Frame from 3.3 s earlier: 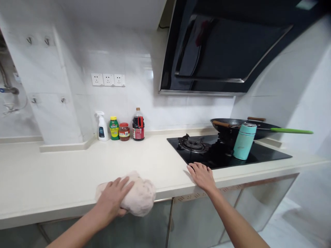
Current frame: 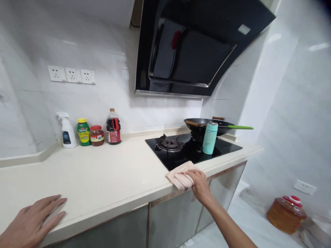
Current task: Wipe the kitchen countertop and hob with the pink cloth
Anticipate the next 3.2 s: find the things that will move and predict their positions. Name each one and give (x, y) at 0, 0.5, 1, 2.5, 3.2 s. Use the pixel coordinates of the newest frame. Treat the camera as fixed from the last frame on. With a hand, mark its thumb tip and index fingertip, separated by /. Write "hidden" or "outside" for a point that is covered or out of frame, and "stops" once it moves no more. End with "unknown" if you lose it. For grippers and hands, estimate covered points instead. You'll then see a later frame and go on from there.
pink cloth: (183, 176) (190, 156) (182, 160) (186, 174) (76, 224)
right hand: (194, 182)/(185, 173) (188, 157)/(189, 151) (175, 157)/(175, 156) (182, 172)/(186, 172) (83, 203)/(84, 195)

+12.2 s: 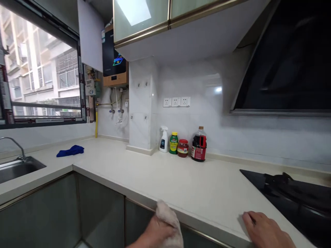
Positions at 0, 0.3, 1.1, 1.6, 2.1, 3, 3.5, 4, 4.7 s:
pink cloth: hidden (160, 181) (160, 187) (145, 195) (239, 229) (169, 200) outside (296, 223) (239, 187)
right hand: (248, 223)/(244, 223) (248, 216)/(245, 218) (203, 193)/(199, 188) (135, 204)/(138, 184) (232, 238)/(230, 210) (164, 219)/(164, 192) outside/(295, 241) (293, 216)/(306, 209) (224, 180)/(233, 177)

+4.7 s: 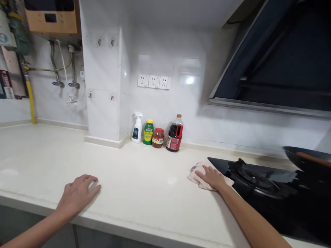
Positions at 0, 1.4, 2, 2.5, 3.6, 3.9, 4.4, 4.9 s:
pink cloth: (206, 176) (204, 182) (131, 191) (157, 188) (205, 175) (232, 220) (241, 227) (119, 214)
left hand: (97, 186)/(97, 183) (96, 183)/(94, 186) (96, 181)/(94, 184) (96, 181)/(93, 184) (94, 179)/(90, 182) (95, 181)/(92, 181) stops
right hand: (196, 173)/(203, 167) (196, 180)/(198, 174) (114, 200)/(124, 178) (153, 190)/(152, 175) (204, 173)/(206, 167) (234, 219)/(231, 203) (229, 220)/(231, 205) (102, 237)/(113, 197)

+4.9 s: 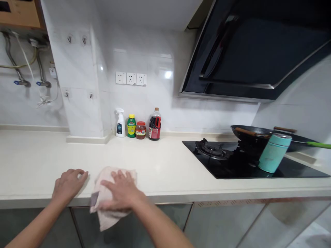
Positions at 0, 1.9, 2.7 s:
pink cloth: (111, 195) (180, 191) (142, 193)
right hand: (99, 209)/(104, 181) (188, 196)/(182, 188) (145, 199)/(141, 190)

